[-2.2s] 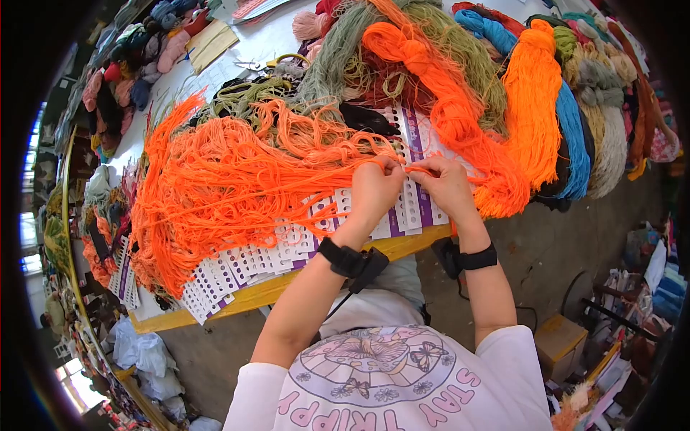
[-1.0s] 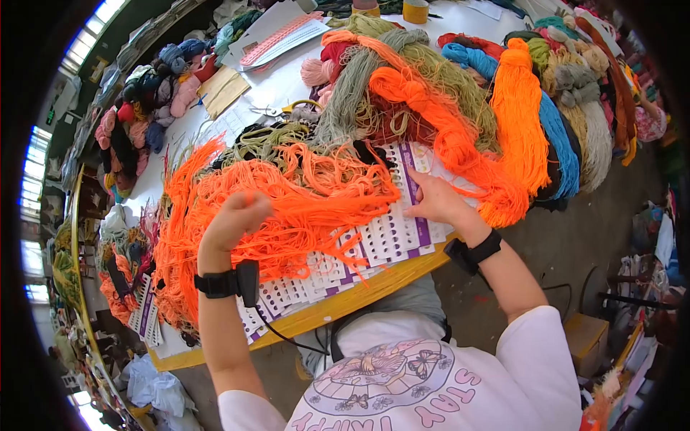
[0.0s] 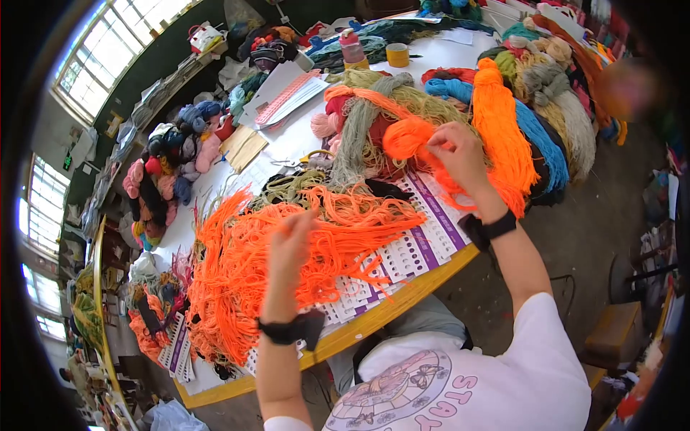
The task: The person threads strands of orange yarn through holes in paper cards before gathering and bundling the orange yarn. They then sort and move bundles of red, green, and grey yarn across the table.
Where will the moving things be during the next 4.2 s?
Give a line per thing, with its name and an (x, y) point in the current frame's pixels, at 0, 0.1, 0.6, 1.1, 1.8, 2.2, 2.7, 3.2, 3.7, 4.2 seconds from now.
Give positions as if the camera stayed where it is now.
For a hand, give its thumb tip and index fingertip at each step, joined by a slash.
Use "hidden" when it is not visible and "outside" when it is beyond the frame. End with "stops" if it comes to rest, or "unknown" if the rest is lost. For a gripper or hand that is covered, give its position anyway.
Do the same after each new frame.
neon orange yarn skein: (426, 151) (405, 172) (476, 287) (433, 300) (424, 304) (415, 290) (320, 343) (226, 420) (215, 413) (152, 430)
left hand: (308, 215)/(315, 215) (366, 201)/(372, 202) (441, 247)/(439, 212) (378, 325)/(361, 306) (376, 315)/(367, 295) (379, 318)/(375, 299) (316, 355)/(301, 351) (240, 425)/(226, 421) (207, 425)/(203, 416) outside/(116, 428)
right hand: (431, 149)/(431, 147) (428, 176)/(428, 172) (492, 285)/(473, 271) (432, 329)/(439, 324) (413, 315)/(419, 299) (408, 299)/(410, 280) (352, 321)/(343, 310) (213, 381)/(195, 374) (181, 374)/(166, 364) unknown

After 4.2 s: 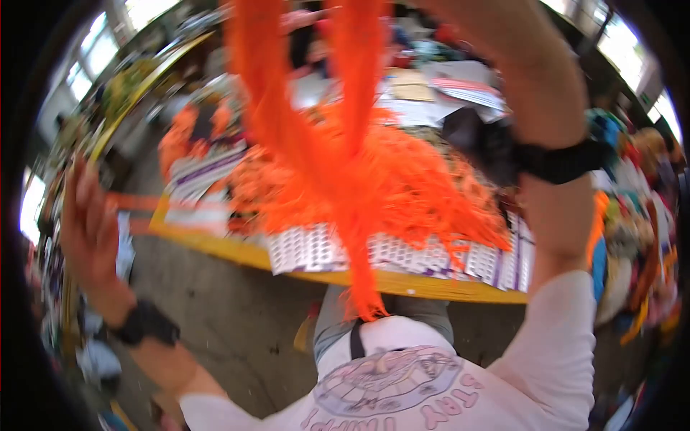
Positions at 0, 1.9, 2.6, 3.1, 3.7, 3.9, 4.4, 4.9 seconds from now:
neon orange yarn skein: (340, 162) (329, 366) (369, 342) (345, 271) (343, 277) (342, 256) (355, 241) (467, 273)
left hand: (73, 185)/(84, 156) (266, 355)/(274, 334) (381, 359)/(370, 341) (410, 304)/(406, 246) (372, 272)/(371, 265) (373, 268)/(369, 263) (347, 221)/(353, 206) (516, 209)/(527, 196)
right hand: outside (404, 351)/(379, 349) (388, 313)/(378, 307) (390, 302)/(393, 279) (401, 272)/(399, 245) (387, 264)/(386, 236) (407, 264)/(406, 242) (497, 310)/(505, 269)

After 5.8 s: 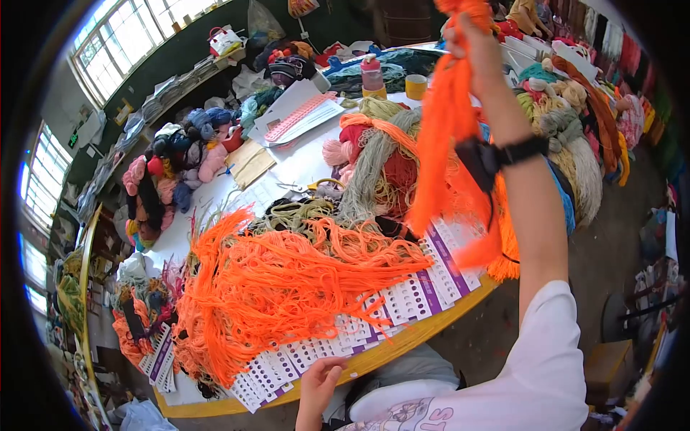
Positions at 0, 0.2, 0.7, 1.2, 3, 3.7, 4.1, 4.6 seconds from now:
neon orange yarn skein: (445, 124) (410, 151) (416, 163) stops
left hand: (340, 368)/(343, 360) (333, 368)/(336, 361) (340, 351)/(344, 345) (366, 331)/(372, 326) unknown
right hand: (460, 21)/(446, 29) (406, 95)/(415, 90) (469, 202)/(466, 186) (506, 300)/(505, 296) unknown

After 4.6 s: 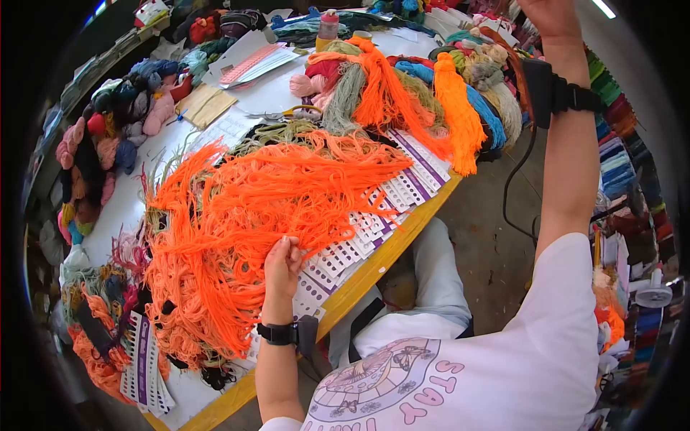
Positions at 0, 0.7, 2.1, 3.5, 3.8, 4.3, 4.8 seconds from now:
neon orange yarn skein: (386, 92) (386, 92) (386, 92) (355, 149) (375, 155) stops
thin salmon-orange yarn skein: (332, 57) (332, 57) (332, 57) (332, 57) (326, 58) (460, 35) (359, 147)
grey yarn skein: (344, 97) (344, 97) (344, 97) (344, 97) (344, 97) (344, 97) (351, 82)
left hand: (284, 238)/(296, 241) (293, 237)/(302, 239) (112, 335)/(109, 335) (261, 200)/(259, 207) (193, 198)/(193, 210) (395, 95)/(363, 50) (388, 209)/(380, 205)
right hand: outside (427, 155)/(425, 156) (395, 126)/(394, 127) (350, 94)/(345, 92) (339, 55)/(344, 51) outside (369, 60)/(370, 58)

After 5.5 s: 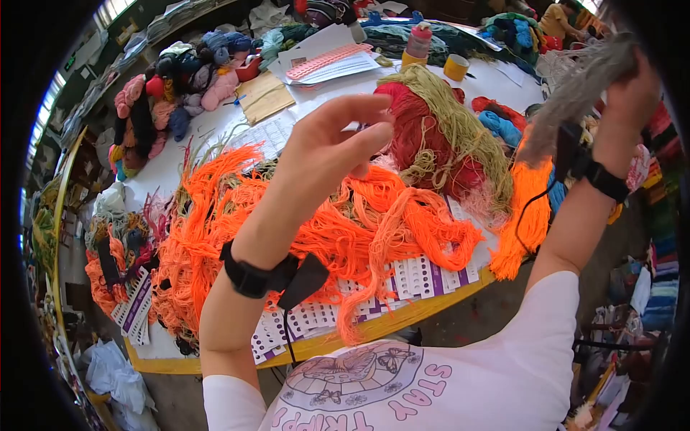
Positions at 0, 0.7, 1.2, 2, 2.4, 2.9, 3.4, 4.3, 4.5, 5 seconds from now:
grey yarn skein: (577, 92) (409, 210) (336, 173) stops
olive green yarn skein: (458, 124) (447, 104) (500, 78) (451, 194) (487, 187) (404, 234) stops
dark red yarn skein: (426, 145) (426, 145) (426, 145) (426, 145) (426, 145) (426, 145) (433, 122) hidden (96, 400) (149, 404)
left hand: (384, 132)/(384, 109) (373, 188)/(371, 167) (325, 186)/(324, 176) (172, 239)/(174, 229) (183, 249)/(184, 243) (215, 244)/(211, 244) (50, 301)/(49, 294) (69, 358)/(63, 345) unknown

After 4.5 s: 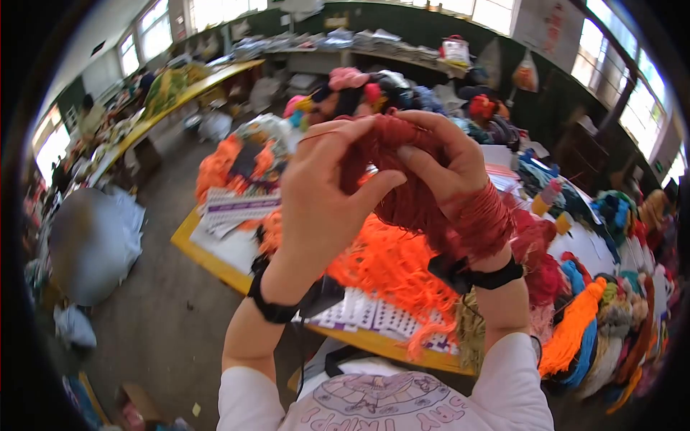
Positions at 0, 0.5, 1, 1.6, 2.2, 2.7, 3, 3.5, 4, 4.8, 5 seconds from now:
dark red yarn skein: (420, 178) (320, 241) (337, 265) (325, 276) (321, 261) (331, 273) (325, 268) (334, 213) (306, 193) (290, 251) (285, 238)
left hand: (367, 169)/(357, 133) (294, 211)/(293, 196) (331, 239)/(326, 220) (303, 254)/(299, 241) (288, 226)/(278, 216) (294, 269)/(309, 249) (271, 254)/(293, 236) (199, 187)/(217, 189) (177, 76)/(228, 85) (288, 222)/(299, 239) (262, 204)/(278, 229)
right hand: (412, 148)/(406, 115) (393, 188)/(393, 162) (346, 237)/(332, 220) (348, 239)/(335, 232) (347, 217)/(321, 204) (325, 210)/(307, 203) (319, 224)/(301, 204) (333, 139)/(315, 124) outside (296, 249)/(277, 223) (319, 238)/(313, 240)

